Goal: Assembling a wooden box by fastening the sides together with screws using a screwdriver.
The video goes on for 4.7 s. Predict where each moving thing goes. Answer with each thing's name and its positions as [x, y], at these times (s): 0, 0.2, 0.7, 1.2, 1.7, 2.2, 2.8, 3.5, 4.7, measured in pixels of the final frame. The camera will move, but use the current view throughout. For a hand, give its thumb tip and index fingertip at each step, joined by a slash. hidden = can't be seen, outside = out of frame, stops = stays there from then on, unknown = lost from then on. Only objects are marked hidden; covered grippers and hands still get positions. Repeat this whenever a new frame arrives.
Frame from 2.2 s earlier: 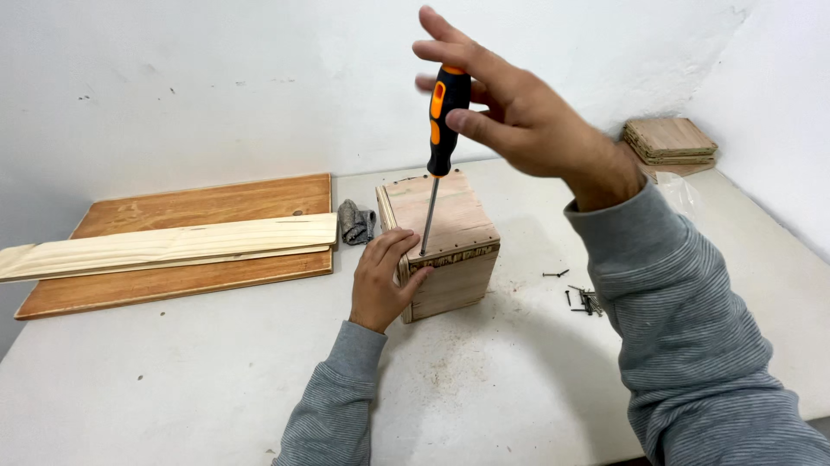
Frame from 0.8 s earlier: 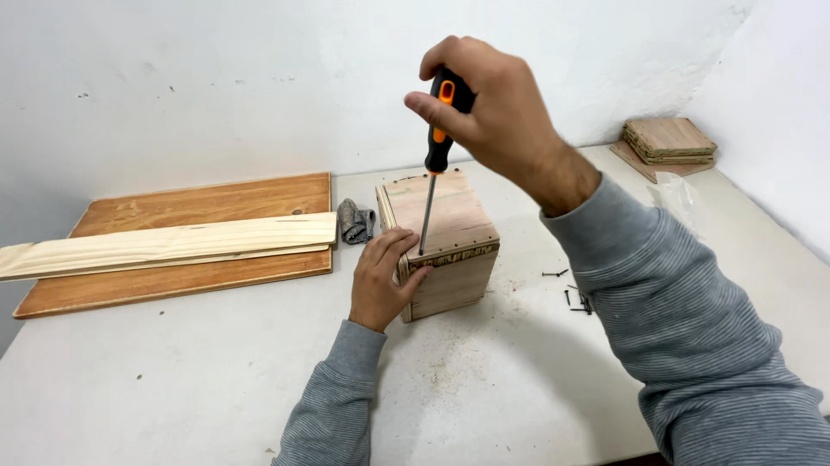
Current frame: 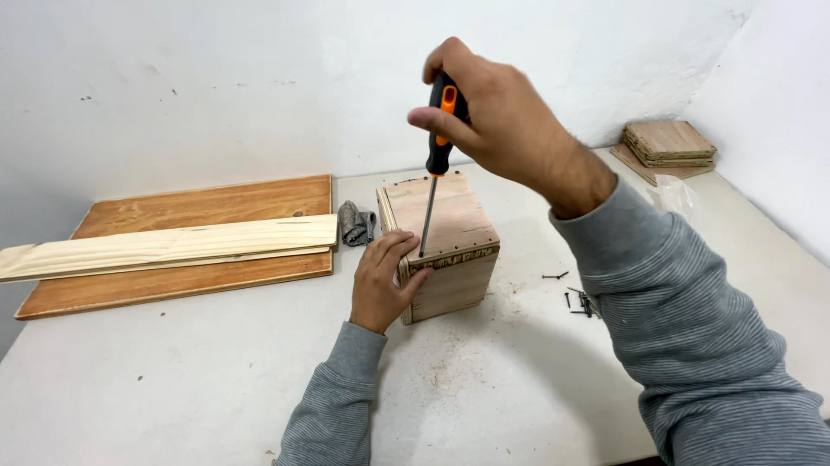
black and orange screwdriver: [438, 158] [439, 159] [543, 140] [534, 260] [522, 277] stops
black screw: [550, 277] [550, 277] [550, 277] hidden hidden hidden hidden hidden [440, 245]
left hand: [431, 268]/[417, 239] [431, 268]/[417, 239] [431, 270]/[417, 244] [429, 268]/[424, 254] [420, 269]/[419, 254] [419, 272]/[416, 257] [418, 267]/[416, 255] [420, 266]/[420, 255] [438, 270]/[430, 249]
right hand: [411, 116]/[434, 83] [410, 126]/[430, 88] [579, 83]/[610, 95] [540, 273]/[555, 267] [456, 243]/[443, 247] [465, 239]/[458, 239] [553, 293]/[550, 277] [539, 283]/[539, 281] [438, 244]/[436, 234]

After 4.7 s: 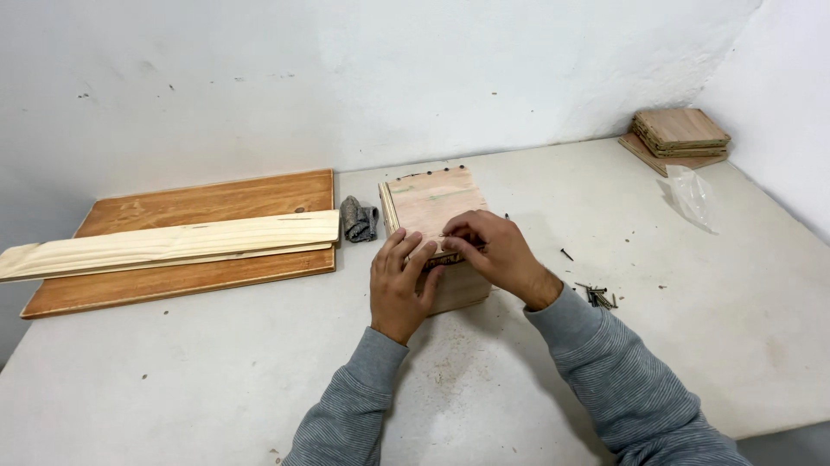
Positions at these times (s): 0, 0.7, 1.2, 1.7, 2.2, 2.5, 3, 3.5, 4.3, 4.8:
black and orange screwdriver: [507, 217] [507, 217] [507, 217] [507, 217] [535, 248] [581, 188] [495, 128] [471, 128] [476, 133] [466, 137]
left hand: [442, 267]/[434, 245] [441, 265]/[434, 243] [442, 265]/[434, 243] [452, 253]/[438, 232] [452, 243]/[445, 241] stops
right hand: [443, 241]/[441, 230] [442, 240]/[437, 230] [437, 244]/[442, 236] [475, 215]/[481, 210] [549, 272]/[554, 251] [602, 154]/[614, 140] [521, 38]/outside [478, 38]/[487, 2] [482, 43]/[497, 15] [462, 49]/[479, 18]

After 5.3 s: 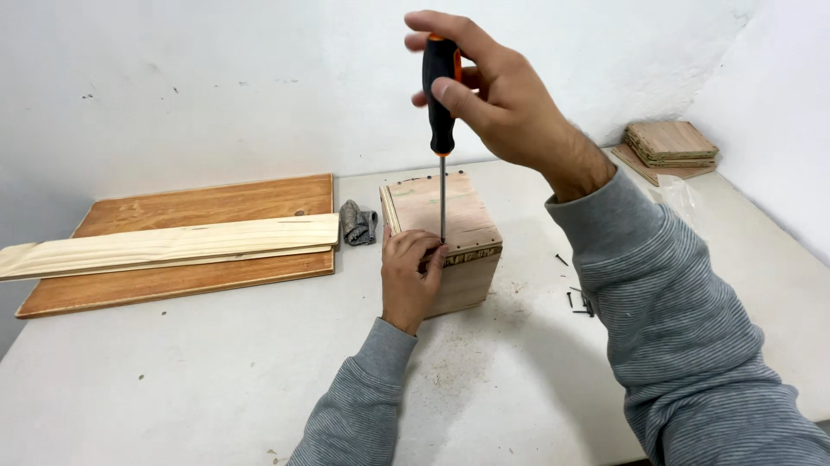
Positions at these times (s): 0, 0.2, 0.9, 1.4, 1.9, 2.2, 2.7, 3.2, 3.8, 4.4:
black and orange screwdriver: [442, 137] [447, 136] [456, 142] [456, 140] [468, 138] [464, 141] [469, 141] [467, 143] stops
right hand: [443, 82]/[415, 23] [430, 89]/[421, 19] [439, 101]/[443, 37] [462, 83]/[442, 28] [440, 85]/[459, 44] [439, 118]/[452, 38] [445, 103]/[459, 42] [447, 109]/[457, 43] [472, 103]/[450, 36] [466, 112]/[450, 47]

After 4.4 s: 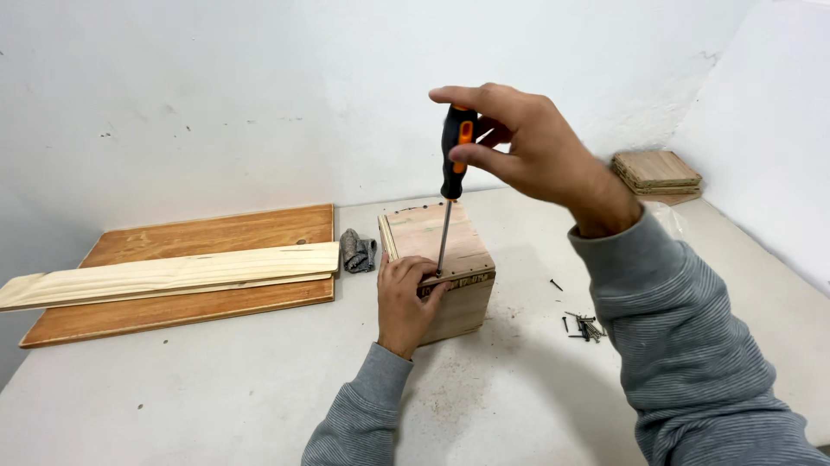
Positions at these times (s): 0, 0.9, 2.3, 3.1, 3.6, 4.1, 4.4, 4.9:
right hand: [453, 152]/[436, 97] [454, 152]/[442, 94] [470, 147]/[439, 101] [461, 144]/[438, 100] [453, 146]/[445, 115] [432, 153]/[460, 117] [453, 141]/[429, 109] [467, 147]/[439, 121]

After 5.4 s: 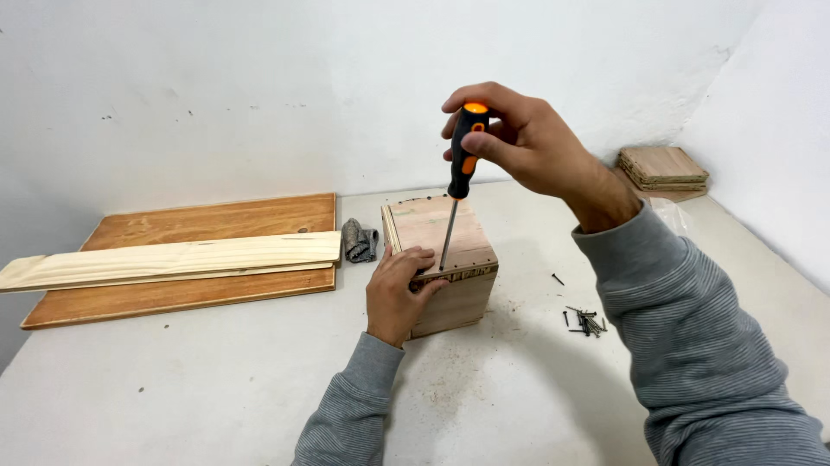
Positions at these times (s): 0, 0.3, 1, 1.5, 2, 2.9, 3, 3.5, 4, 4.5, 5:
black and orange screwdriver: [459, 184] [466, 177] [601, 225] [523, 285] [522, 290] [522, 290] [522, 290] [522, 290] [522, 290] [522, 290] [546, 221]
black screw: [558, 278] [558, 278] [558, 278] [558, 278] [531, 270] [481, 254] [461, 257] [451, 262] [453, 261] [455, 261] [461, 263]
left hand: [447, 282]/[433, 263] [447, 281]/[433, 263] [445, 280]/[440, 268] [448, 282]/[442, 268] [449, 281]/[441, 267] [447, 282]/[442, 267] [446, 283]/[443, 267] [445, 281]/[442, 266] [446, 280]/[443, 266] [458, 274]/[447, 261] [461, 263]/[454, 258]
right hand: [465, 138]/[445, 112] [451, 117]/[467, 110] [665, 197]/[665, 207] [526, 306]/[536, 300] [555, 285]/[554, 278] [483, 256]/[483, 243] [463, 255]/[462, 243] [454, 264]/[450, 254] [450, 263]/[462, 262] [510, 256]/[517, 256] [549, 225]/[565, 211]

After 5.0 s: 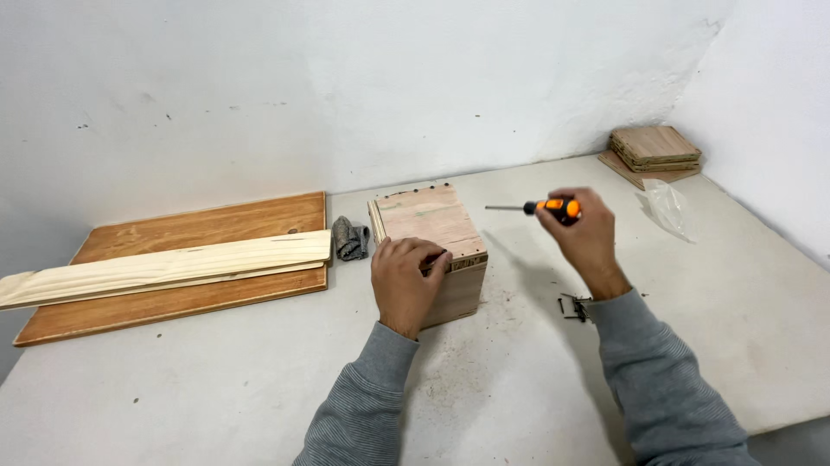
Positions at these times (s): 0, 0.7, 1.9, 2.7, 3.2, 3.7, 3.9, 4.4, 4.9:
black and orange screwdriver: [534, 208] [478, 150] [450, 158] [457, 158] [456, 156] [460, 159] [457, 159] [442, 168] [450, 164]
left hand: [449, 256]/[442, 251] [448, 254]/[441, 252] [442, 257]/[442, 252] [439, 269]/[432, 255] stops
right hand: [538, 213]/[552, 198] [483, 82]/[493, 52] [438, 123]/[436, 65] [471, 94]/[445, 54] [455, 94]/[442, 55] [433, 134]/[443, 70] [452, 114]/[442, 61] [438, 135]/[414, 81] [446, 128]/[425, 68]

